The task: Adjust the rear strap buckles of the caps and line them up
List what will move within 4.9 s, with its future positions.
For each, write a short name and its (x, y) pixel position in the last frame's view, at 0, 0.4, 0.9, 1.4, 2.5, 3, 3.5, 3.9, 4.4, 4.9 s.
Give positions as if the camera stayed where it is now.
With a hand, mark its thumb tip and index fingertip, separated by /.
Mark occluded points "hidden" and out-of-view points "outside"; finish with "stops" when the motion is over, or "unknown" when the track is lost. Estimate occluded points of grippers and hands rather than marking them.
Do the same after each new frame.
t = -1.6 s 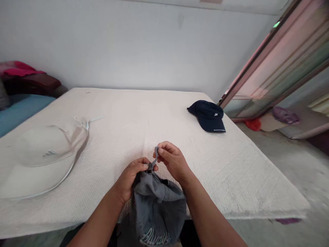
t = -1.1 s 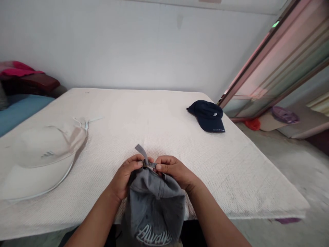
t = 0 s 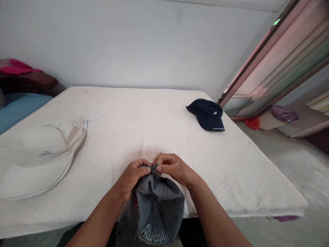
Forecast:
left hand: (153, 169)/(152, 168) (156, 171)/(153, 169) (157, 173)/(155, 172) (158, 174)/(155, 172) (157, 172)/(155, 171) (155, 171)/(154, 172) (156, 170)/(154, 169) (153, 172)/(152, 173) (152, 175)/(152, 176) (153, 174)/(152, 176)
right hand: (157, 168)/(160, 170) (158, 172)/(161, 173) (159, 174)/(160, 174) (161, 176)/(164, 176) (160, 174)/(160, 174) (158, 173)/(161, 174) (157, 172)/(160, 173) (157, 173)/(158, 174) (157, 177)/(153, 169) (156, 178)/(154, 172)

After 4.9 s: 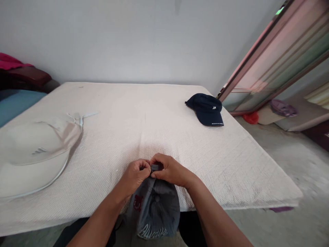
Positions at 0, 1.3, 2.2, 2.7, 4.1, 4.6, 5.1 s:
left hand: (151, 171)/(149, 172) (150, 172)/(146, 172) (151, 170)/(147, 166) (152, 169)/(149, 167) (151, 172)/(150, 174) (152, 174)/(150, 177) (148, 163)/(149, 163)
right hand: (154, 174)/(152, 168) (152, 175)/(151, 168) (152, 172)/(151, 166) (154, 164)/(155, 167) (155, 177)/(151, 172) (155, 179)/(155, 174) (154, 172)/(152, 168)

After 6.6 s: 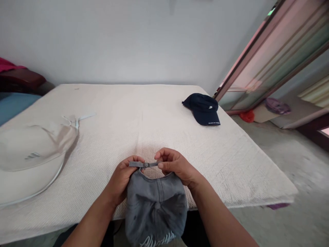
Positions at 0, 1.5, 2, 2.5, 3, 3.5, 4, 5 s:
gray cap with Always lettering: (156, 208) (125, 167) (148, 155) (150, 169) (175, 140) (182, 106) (180, 110) (182, 112)
navy baseball cap: (203, 108) (203, 108) (203, 108) (203, 108) (203, 108) (203, 108) (203, 108) (211, 108)
right hand: (159, 166)/(157, 158) (162, 166)/(157, 167) (179, 147)/(174, 144) (182, 155)/(174, 151) (198, 134)/(195, 129) (199, 109)/(200, 106) (195, 120)/(199, 118) (221, 118)/(218, 119)

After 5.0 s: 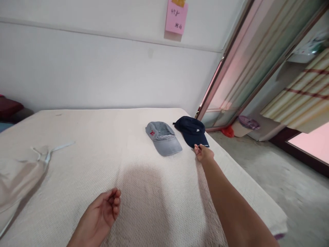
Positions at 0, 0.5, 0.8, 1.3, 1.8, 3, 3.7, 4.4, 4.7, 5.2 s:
beige baseball cap: (16, 183) (16, 183) (16, 183) (16, 183) (16, 183) (57, 175) outside outside outside outside
left hand: (115, 193)/(116, 191) (114, 194)/(115, 193) (93, 197)/(92, 195) outside outside (24, 239)/outside (46, 228)/(63, 223) (97, 231)/(107, 210) (105, 210)/(110, 210) (111, 217)/(115, 214)
right hand: (202, 141)/(200, 141) (176, 145)/(175, 145) (180, 147)/(178, 146) (149, 179)/(150, 176) (117, 189)/(122, 183) (99, 188)/(90, 194) outside/(108, 235) (148, 177)/(143, 181) (145, 178)/(140, 177) (127, 202)/(131, 212)

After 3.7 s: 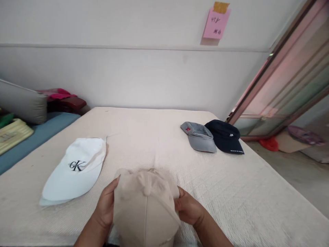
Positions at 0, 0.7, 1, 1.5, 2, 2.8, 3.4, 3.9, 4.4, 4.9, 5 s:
beige baseball cap: (147, 208) (160, 218) (162, 220) (162, 226) (161, 227) (160, 234) (160, 237) (160, 237) (160, 232) (160, 237) (160, 237)
left hand: (125, 179)/(131, 181) (153, 192)/(158, 181) (158, 179)/(160, 181) (162, 185)/(162, 185) (162, 185)/(161, 185) (163, 189)/(163, 190) (166, 193)/(167, 198) (163, 191)/(165, 197) (160, 186)/(162, 191) (167, 196)/(167, 199) (165, 194)/(164, 197)
right hand: (171, 207)/(161, 196) (188, 164)/(182, 167) (186, 164)/(179, 164) (174, 178)/(175, 187) (171, 184)/(176, 193) (171, 193)/(173, 199) (170, 185)/(167, 191) (167, 185)/(164, 184) (173, 190)/(174, 196) (172, 196)/(168, 191) (172, 195)/(169, 191)

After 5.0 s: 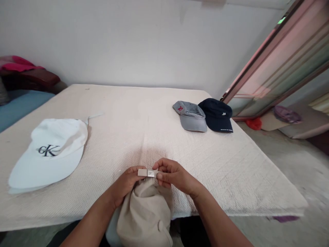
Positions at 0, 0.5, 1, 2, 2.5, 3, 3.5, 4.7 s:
beige baseball cap: (144, 212) (144, 214) (144, 215) (145, 213) (145, 213) (146, 213) (145, 216) (144, 205)
left hand: (149, 175)/(149, 177) (151, 181)/(150, 180) (153, 183)/(153, 179) (144, 168)/(149, 175) (145, 170)/(150, 176) (145, 169)/(149, 177) (147, 180)/(149, 182) (137, 161)/(143, 167)
right hand: (156, 175)/(154, 171) (154, 176)/(151, 170) (152, 180)/(149, 173) (155, 173)/(157, 172) (152, 174)/(155, 171) (149, 175)/(153, 173) (150, 177)/(152, 174) (154, 172)/(154, 176)

